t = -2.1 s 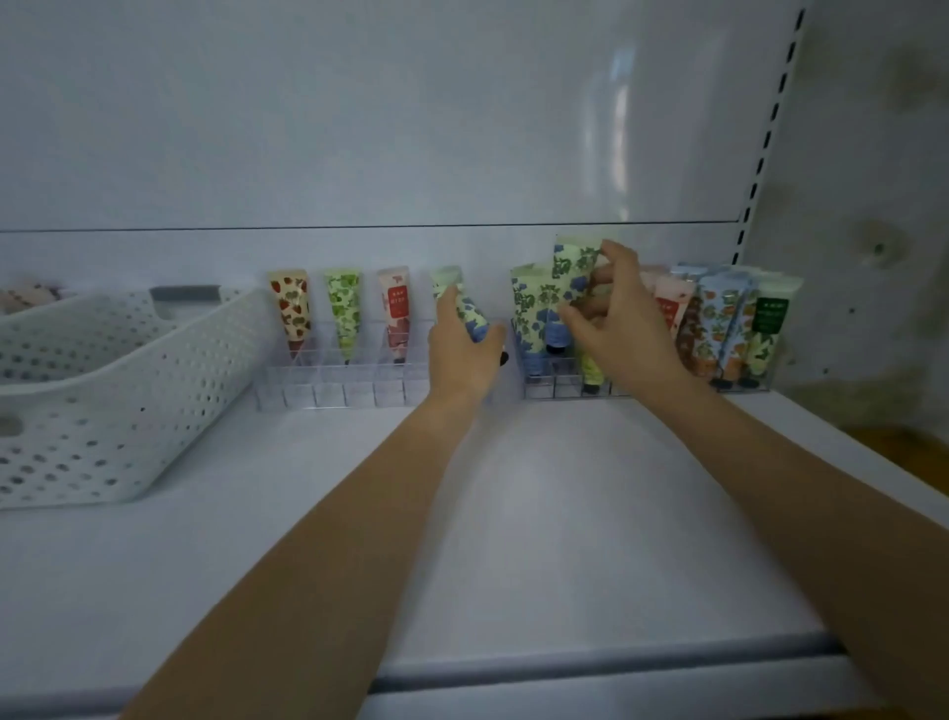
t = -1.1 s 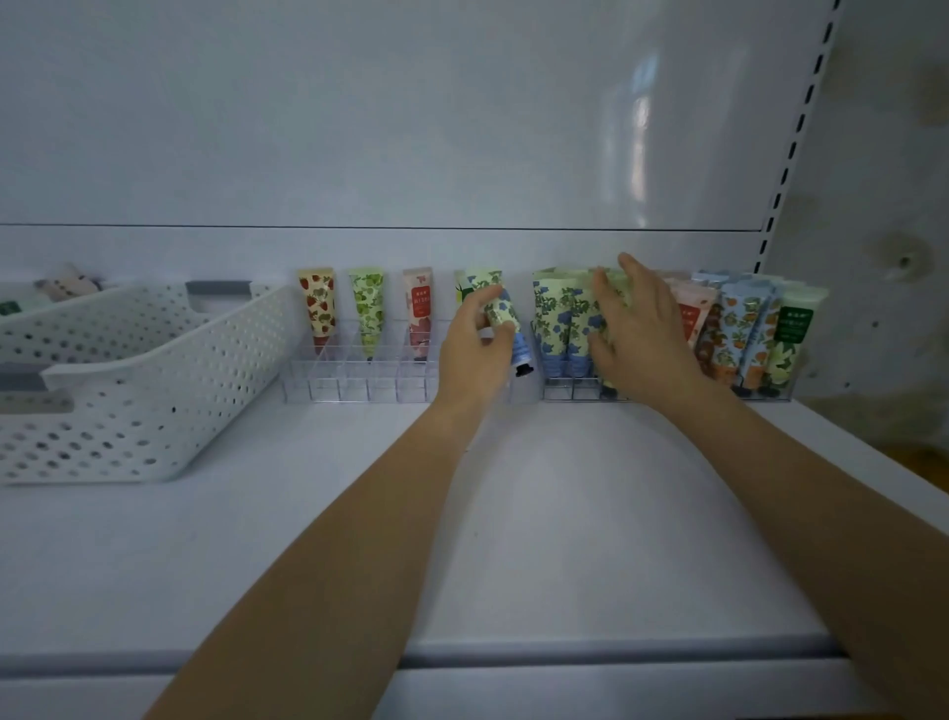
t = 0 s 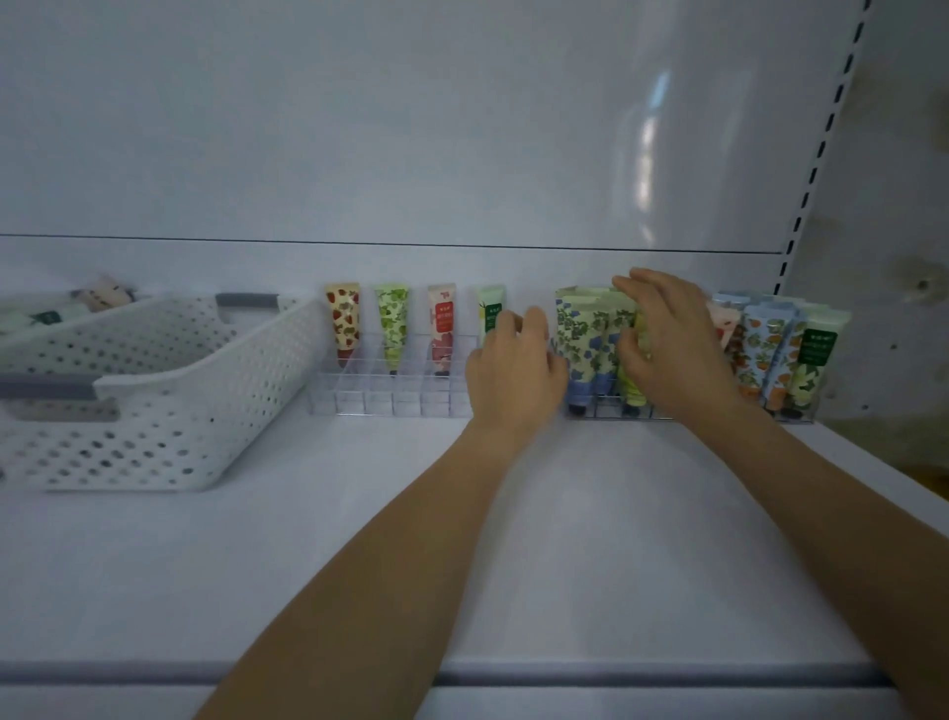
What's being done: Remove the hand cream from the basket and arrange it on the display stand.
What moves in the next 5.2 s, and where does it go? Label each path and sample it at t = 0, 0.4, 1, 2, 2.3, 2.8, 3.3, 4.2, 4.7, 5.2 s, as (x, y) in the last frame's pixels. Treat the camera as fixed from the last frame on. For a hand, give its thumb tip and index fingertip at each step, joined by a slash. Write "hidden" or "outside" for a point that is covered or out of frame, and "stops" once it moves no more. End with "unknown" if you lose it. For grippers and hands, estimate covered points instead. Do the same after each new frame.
peach hand cream tube with red label: hidden hidden hidden (142, 304) (140, 275) (102, 203) (128, 189) (575, 347) (540, 340) (559, 361)
green and blue floral hand cream tube: hidden hidden hidden (217, 402) (243, 408) (181, 360) (273, 242) (693, 371) (623, 338) (613, 356)
left hand: (545, 342)/(536, 325) (317, 261)/(315, 234) (165, 345)/(182, 329) (183, 321)/(198, 297) (191, 275)/(183, 247) (140, 200)/(114, 188) (155, 156)/(126, 147) (545, 324)/(552, 293) (520, 332)/(507, 308) (536, 348)/(524, 318)
right hand: (629, 331)/(623, 282) (466, 341)/(443, 309) (197, 313)/(190, 311) (221, 368)/(213, 354) (233, 424)/(220, 423) (189, 376)/(197, 352) (264, 226)/(247, 254) (686, 358)/(682, 363) (617, 334)/(636, 267) (603, 351)/(603, 308)

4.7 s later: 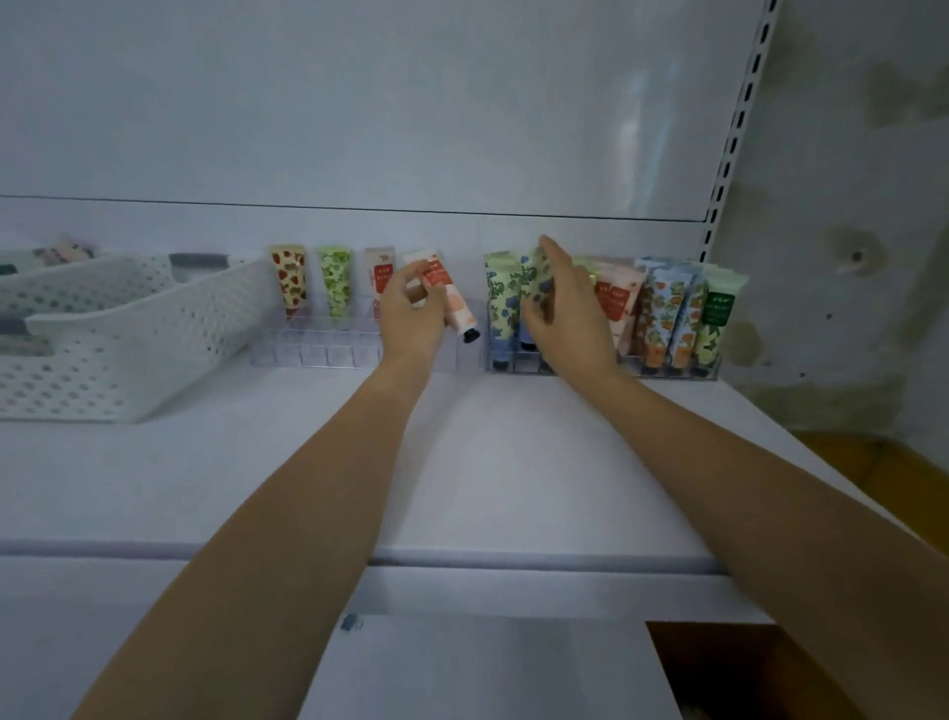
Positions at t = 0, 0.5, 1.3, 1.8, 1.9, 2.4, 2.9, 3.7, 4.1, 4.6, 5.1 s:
peach hand cream tube with red label: (446, 295) (462, 315) (627, 279) (641, 306) (632, 314) (631, 326) stops
yellow-green hand cream tube: hidden hidden hidden hidden hidden hidden hidden (233, 341) (179, 328) (186, 206) (425, 204)
left hand: (438, 290)/(429, 268) (451, 305)/(443, 278) (464, 359)/(469, 324) (467, 378)/(467, 345) (468, 379)/(468, 347) (401, 290)/(408, 263) (110, 226)/(133, 210) (155, 332)/(188, 322) (169, 306)/(195, 292) (161, 237)/(187, 235) (384, 239)/(400, 238)
right hand: (526, 293)/(544, 230) (508, 307)/(513, 268) (598, 296)/(663, 210) (634, 320)/(656, 257) (631, 328)/(648, 263) (512, 295)/(501, 236) (154, 239)/(147, 182) (190, 342)/(227, 326) (171, 314)/(167, 300) (188, 173)/(197, 173) (439, 156)/(447, 143)

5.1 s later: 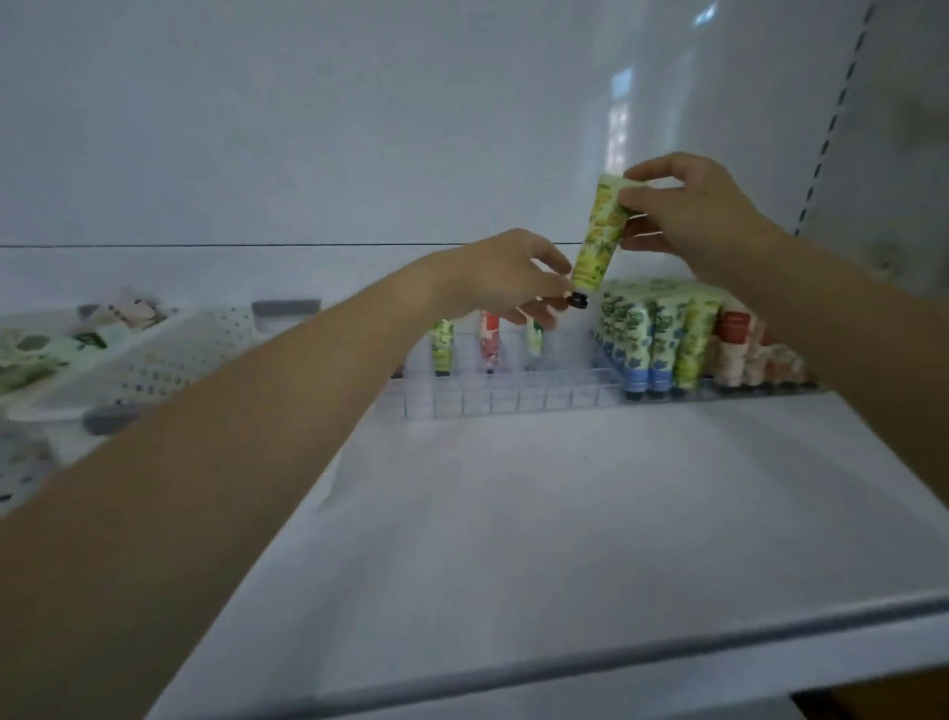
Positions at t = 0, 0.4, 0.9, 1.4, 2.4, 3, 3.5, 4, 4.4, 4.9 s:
yellow-green hand cream tube: (599, 240) (732, 309) (731, 337) (716, 356) (716, 356) (716, 356) (716, 356) (716, 356) (716, 356) hidden
pale green hand cream tube with dark green label: hidden hidden hidden hidden (9, 374) (31, 375) (77, 250) (380, 238) (603, 269) (584, 278)
pale green hand cream tube with dark green label: hidden hidden hidden hidden outside outside outside (237, 195) (474, 241) (510, 337)
left hand: (570, 280)/(572, 277) (640, 382)/(632, 374) (633, 405)/(637, 379) (629, 406)/(635, 379) (30, 221)/(50, 220) unknown
right hand: (617, 192)/(623, 179) (759, 263)/(754, 248) (760, 301)/(752, 286) (747, 325)/(739, 279) (135, 270)/(118, 232) (40, 357)/(61, 346) (117, 202)/(115, 184) (351, 188)/(350, 202) (580, 216)/(581, 212) (593, 229)/(573, 217)

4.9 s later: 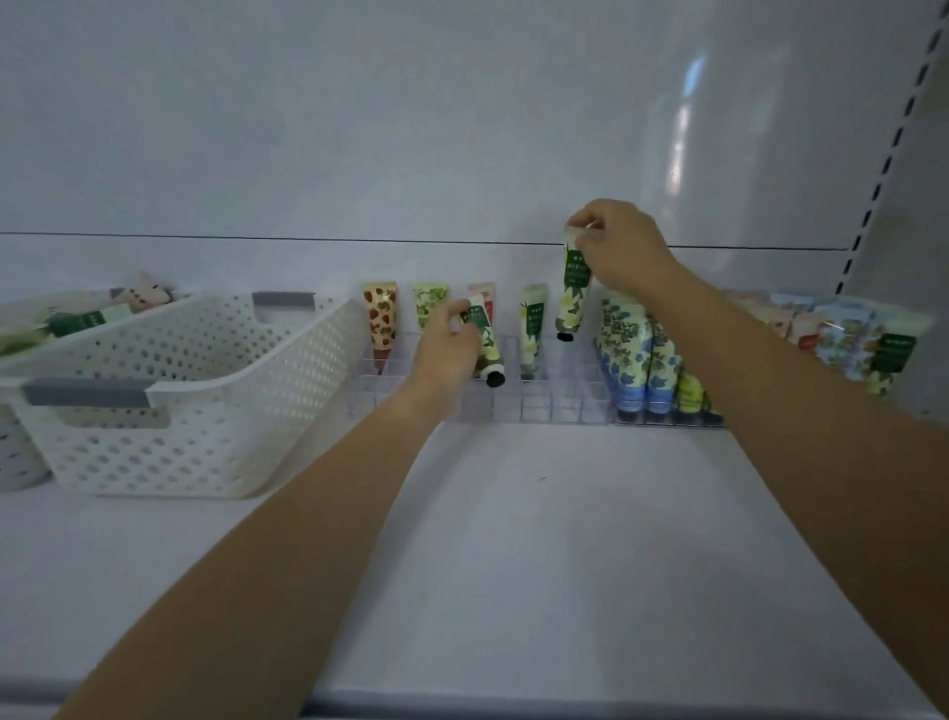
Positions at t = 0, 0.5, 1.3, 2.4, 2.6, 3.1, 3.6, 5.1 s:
pale green hand cream tube with dark green label: (574, 282) (562, 303) (555, 324) stops
pale green hand cream tube with dark green label: (483, 340) (476, 351) (481, 343) (581, 315) (582, 325) stops
pale green hand cream tube with dark green label: (61, 334) (61, 334) (61, 334) (61, 334) (61, 334) (61, 334) (61, 334) (428, 252)
left hand: (465, 328)/(468, 301) (457, 339)/(468, 312) (463, 326)/(484, 303) (486, 374)/(488, 358) (482, 369)/(488, 360) (386, 235)/(396, 225) (48, 277)/(76, 273) (299, 185)/(334, 164)
right hand: (588, 229)/(570, 216) (578, 253)/(557, 250) (507, 261)/(502, 267) (591, 261)/(580, 264) (596, 278)/(575, 276) (513, 242)/(499, 230) (143, 247)/(145, 256) (417, 217)/(423, 219)

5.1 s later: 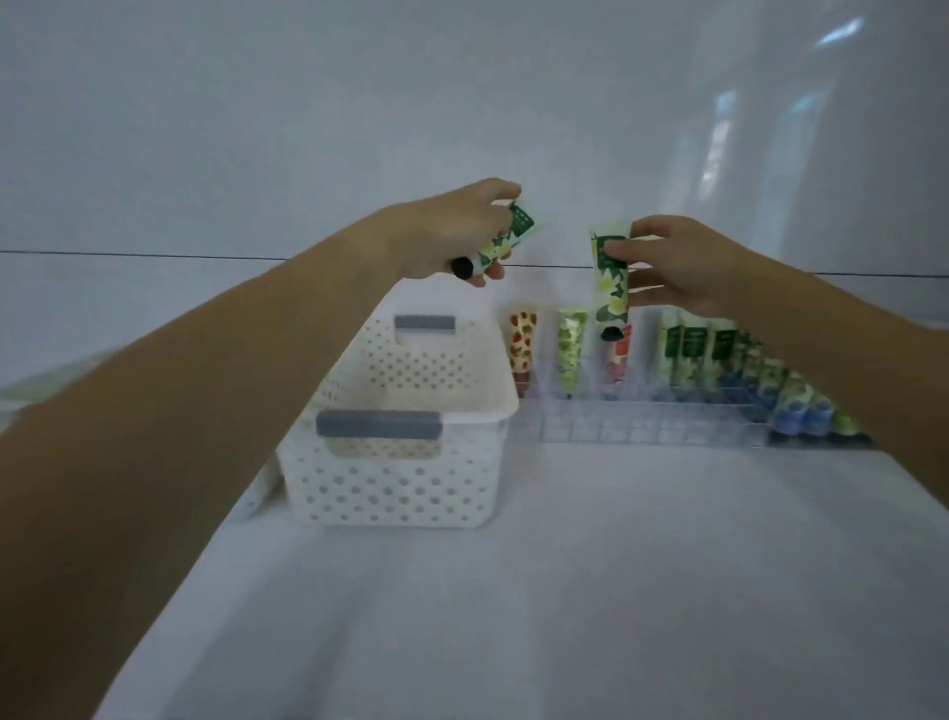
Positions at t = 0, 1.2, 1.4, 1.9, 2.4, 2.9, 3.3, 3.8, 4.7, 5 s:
pale green hand cream tube with dark green label: (611, 281) (696, 357) stops
pale green hand cream tube with dark green label: (497, 242) (642, 388) (660, 401) (750, 337) (715, 364) stops
lime green patterned hand cream tube: hidden hidden hidden hidden hidden hidden hidden (271, 382) (248, 324) (302, 243)
pink hand cream tube with red label: (281, 319) (281, 319) (281, 319) (281, 319) (281, 319) (281, 319) (281, 319) (281, 319) (282, 310) (258, 277)
left hand: (501, 217)/(520, 195) (644, 368)/(629, 347) (674, 385)/(661, 361) (620, 390)/(616, 378) (620, 404)/(611, 393) (649, 340)/(638, 328) (431, 236)/(427, 234) (215, 314)/(238, 301) (255, 335)/(282, 325) (258, 277)/(262, 261)
right hand: (603, 247)/(606, 249) (658, 356)/(651, 344) (661, 360)/(656, 349) (759, 313)/(758, 278) (735, 367)/(711, 305) (701, 369)/(679, 319) (525, 299)/(499, 259) (236, 354)/(236, 357) (260, 295)/(241, 301) (325, 217)/(318, 214)

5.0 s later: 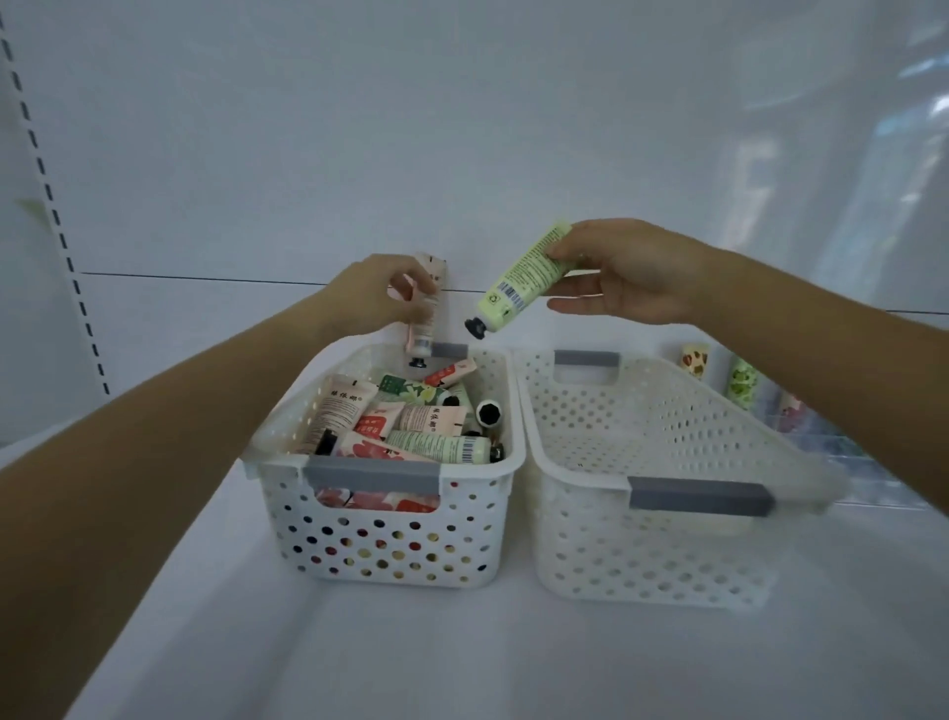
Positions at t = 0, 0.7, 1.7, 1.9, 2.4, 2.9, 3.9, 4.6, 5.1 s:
lime green patterned hand cream tube: (520, 281) (834, 325) (781, 360) (763, 360) (752, 391) (785, 395) stops
pink hand cream tube with red label: (424, 309) (737, 286) (736, 439) (736, 437) (739, 435) (821, 447) (839, 385) (827, 394) hidden
left hand: (431, 310)/(434, 294) (745, 270)/(759, 260) (744, 413)/(732, 405) (735, 411)/(729, 401) (741, 413)/(739, 400) (818, 428)/(858, 426) (788, 476)/(777, 457) (836, 358)/(817, 349) (449, 330)/(457, 328)
right hand: (543, 253)/(538, 251) (826, 273)/(787, 295) (832, 327)/(808, 315) (801, 318)/(771, 308) (787, 359)/(767, 337) (851, 444)/(823, 414) (855, 350)/(832, 339) (846, 355)/(824, 350) (611, 317)/(591, 301)

